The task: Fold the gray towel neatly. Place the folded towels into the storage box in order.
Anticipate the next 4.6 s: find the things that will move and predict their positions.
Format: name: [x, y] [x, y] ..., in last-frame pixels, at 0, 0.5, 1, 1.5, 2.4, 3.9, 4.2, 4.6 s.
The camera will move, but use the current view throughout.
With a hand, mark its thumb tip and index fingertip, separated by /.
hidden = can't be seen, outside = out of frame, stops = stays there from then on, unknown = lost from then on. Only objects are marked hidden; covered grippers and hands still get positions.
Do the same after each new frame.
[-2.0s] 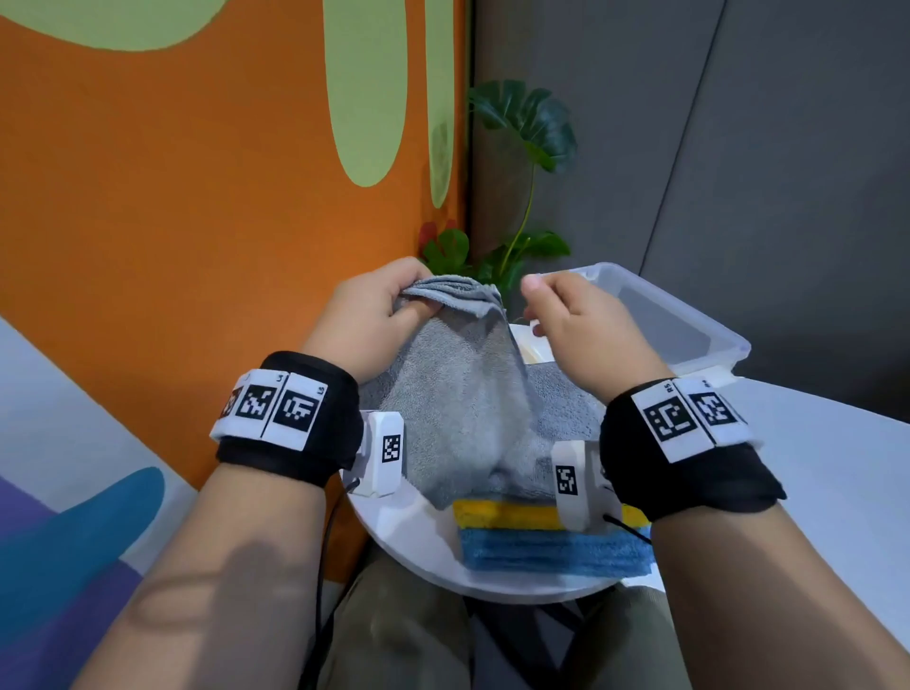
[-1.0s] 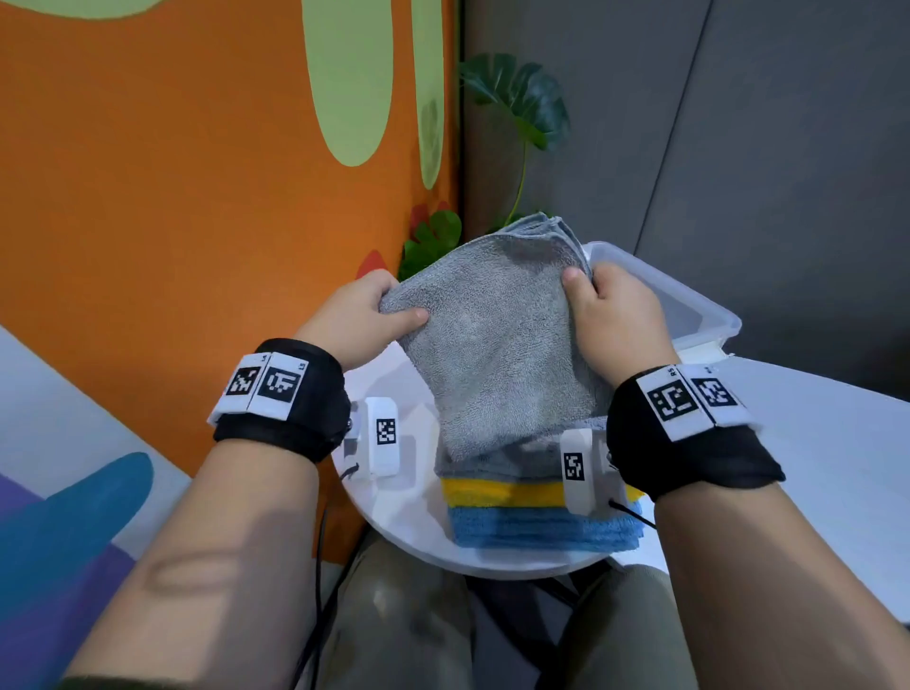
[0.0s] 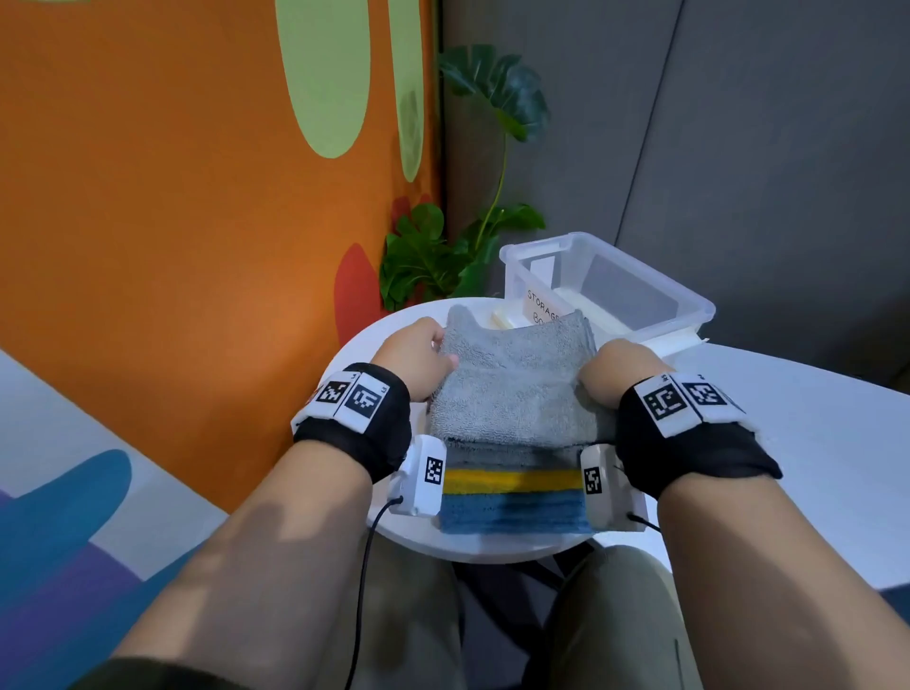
gray towel: [515, 381] [515, 385] [514, 382] [506, 377] [456, 352] [380, 313] [373, 319] [373, 319]
gray towel: [512, 457] [512, 457] [512, 457] [512, 457] [449, 427] [399, 368] [387, 373] [387, 373]
yellow towel: [512, 479] [512, 479] [512, 479] [512, 479] [438, 435] [410, 372] [382, 387] [382, 387]
yellow towel: [512, 488] [512, 488] [512, 488] [512, 488] [441, 445] [405, 388] [382, 398] [382, 398]
stack of blue towels: [515, 512] [515, 512] [515, 512] [515, 512] [449, 474] [401, 417] [384, 422] [384, 422]
clear plastic storage box: [604, 303] [604, 303] [604, 303] [604, 303] [604, 303] [564, 281] [570, 273] [523, 323]
left hand: [458, 357]/[445, 352] [467, 408]/[454, 357] [460, 357]/[446, 316] [479, 404]/[465, 367] [447, 379]/[432, 352] [379, 356]/[374, 328] stops
right hand: [592, 380]/[596, 388] [593, 373]/[601, 381] [601, 321]/[605, 342] [508, 396]/[538, 361] [476, 368]/[516, 345] [583, 339]/[573, 333] [606, 314]/[589, 308] [589, 323]/[586, 323]

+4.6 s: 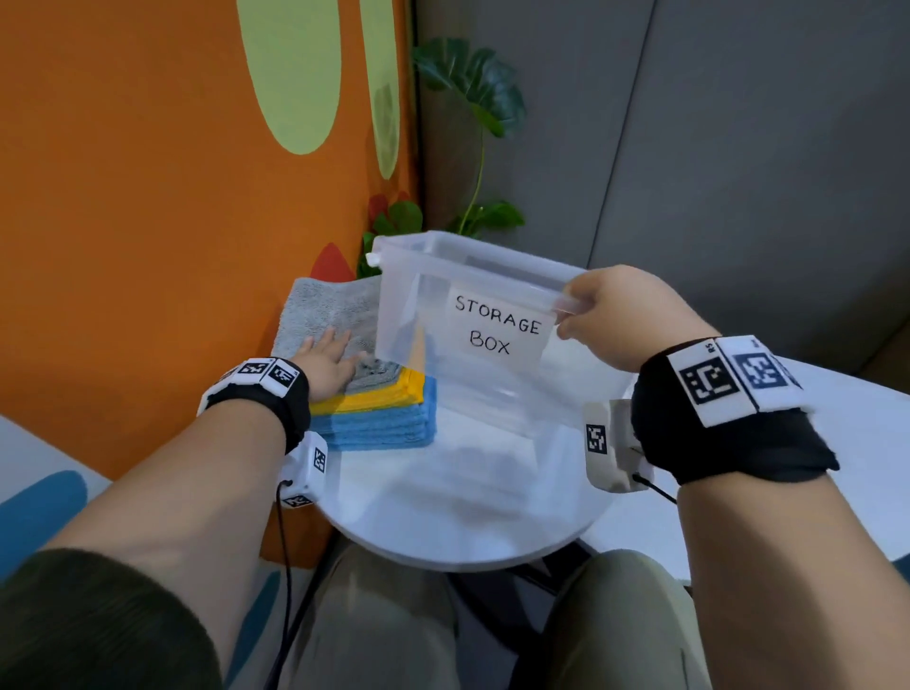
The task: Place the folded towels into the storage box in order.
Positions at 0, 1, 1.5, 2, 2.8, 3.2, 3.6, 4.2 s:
gray towel: [341, 320] [341, 320] [341, 320] [341, 320] [347, 323] [346, 315] [372, 224] [402, 259]
clear plastic storage box: [498, 330] [543, 412] [556, 416] [543, 377] stops
left hand: [356, 358]/[344, 332] [357, 357]/[342, 334] [356, 357]/[342, 333] [360, 356]/[344, 332] [309, 320]/[283, 336] [301, 267]/[291, 273] [354, 156]/[368, 150] [371, 178]/[387, 173]
right hand: [569, 324]/[565, 324] [594, 442]/[571, 425] [521, 449]/[467, 449] [476, 460]/[454, 417] [378, 321]/[402, 343] [396, 293]/[409, 318] [441, 238]/[438, 284] [450, 272]/[446, 281]

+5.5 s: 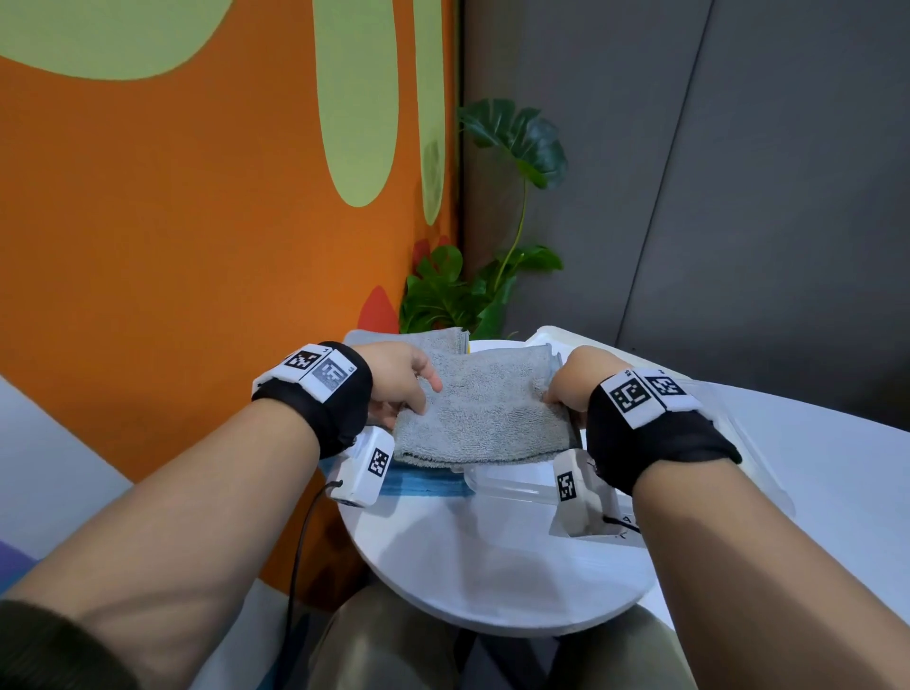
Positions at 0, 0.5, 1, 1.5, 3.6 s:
gray towel: [486, 405] [503, 400] [572, 420] [585, 433] [582, 495]
left hand: [421, 410]/[437, 393] [445, 392]/[459, 346] [515, 418]/[529, 370] [526, 440]/[518, 419] [504, 433]/[485, 399]
right hand: [533, 411]/[559, 397] [571, 388]/[560, 378] [622, 429]/[632, 407] [652, 454]/[678, 434] [535, 485]/[561, 471]

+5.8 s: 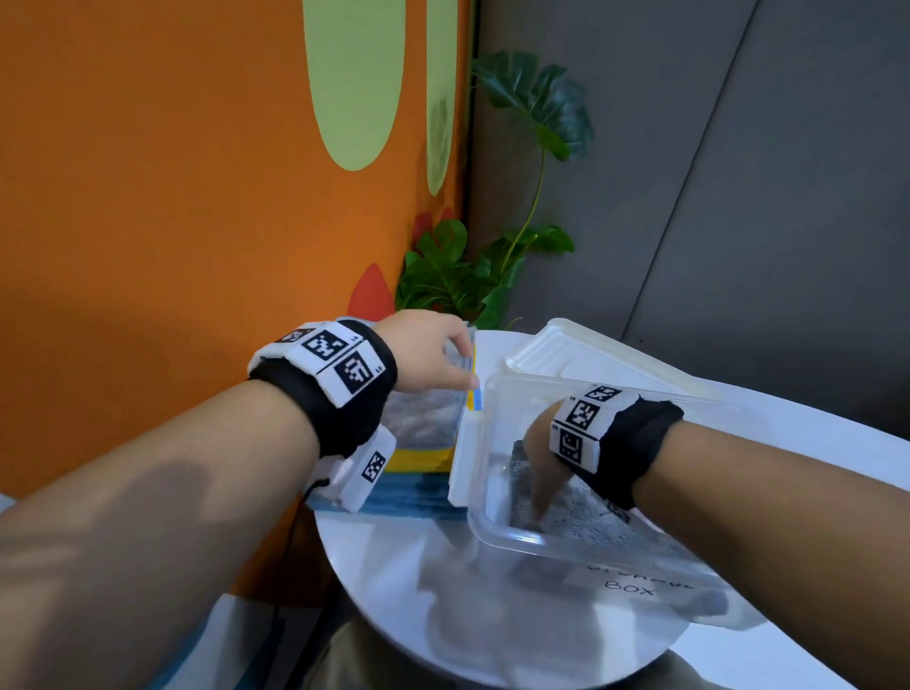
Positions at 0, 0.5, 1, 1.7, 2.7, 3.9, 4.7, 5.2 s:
gray towel: [424, 413] [413, 394] [403, 379] [491, 252] [596, 431] [599, 497] [564, 492] [578, 498]

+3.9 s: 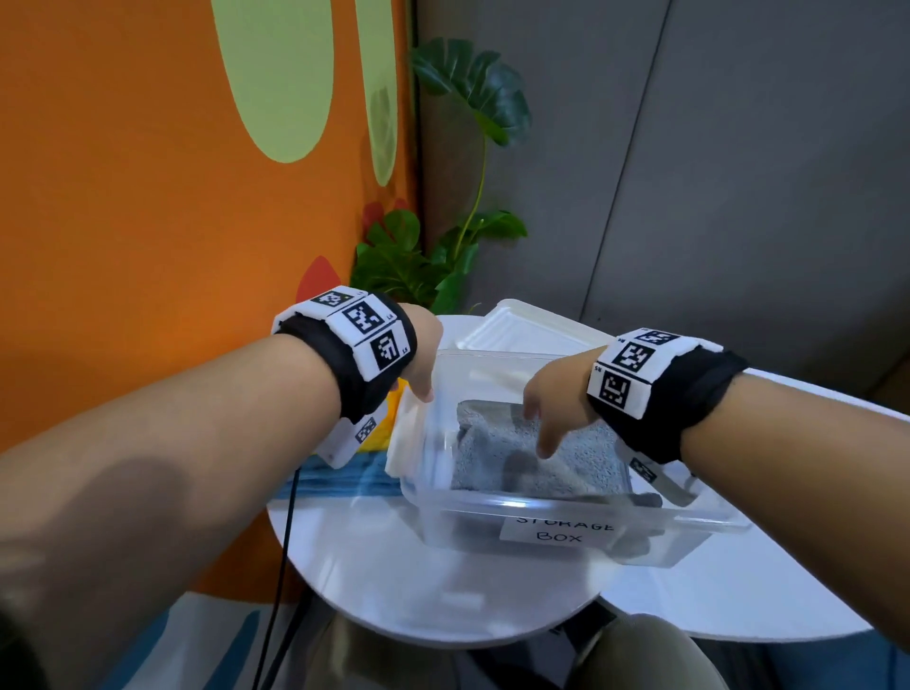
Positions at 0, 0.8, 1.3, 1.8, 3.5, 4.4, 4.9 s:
gray towel: [533, 458] [505, 458] [513, 460] [524, 464] [511, 471] stops
yellow towel: [384, 423] [384, 423] [384, 423] [384, 423] [351, 376] [430, 235] [446, 365]
left hand: [441, 391]/[427, 349] [441, 388]/[414, 370] unknown
right hand: [532, 458]/[528, 419] [485, 505]/[472, 439] unknown

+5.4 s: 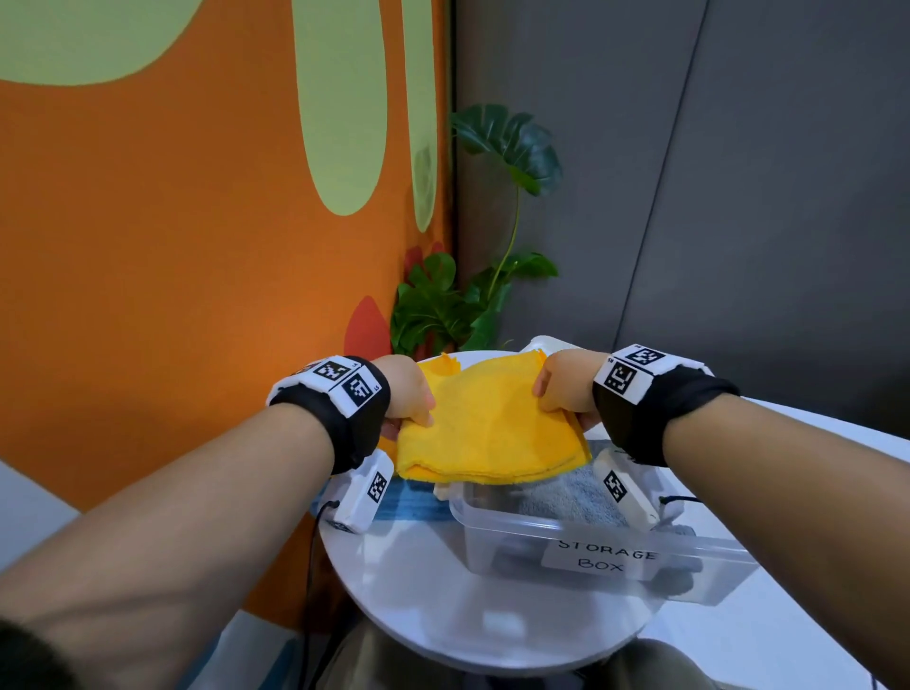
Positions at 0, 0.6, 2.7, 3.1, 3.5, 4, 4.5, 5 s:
yellow towel: [491, 421] [579, 451] [551, 493] [556, 480] [555, 480] [554, 479] [553, 476] [559, 498]
left hand: [433, 415]/[427, 408] [510, 452]/[507, 408] [488, 437]/[468, 407] [489, 443]/[467, 412] unknown
right hand: [542, 404]/[534, 396] [639, 456]/[643, 443] [504, 518]/[507, 438] [551, 507]/[551, 447] unknown

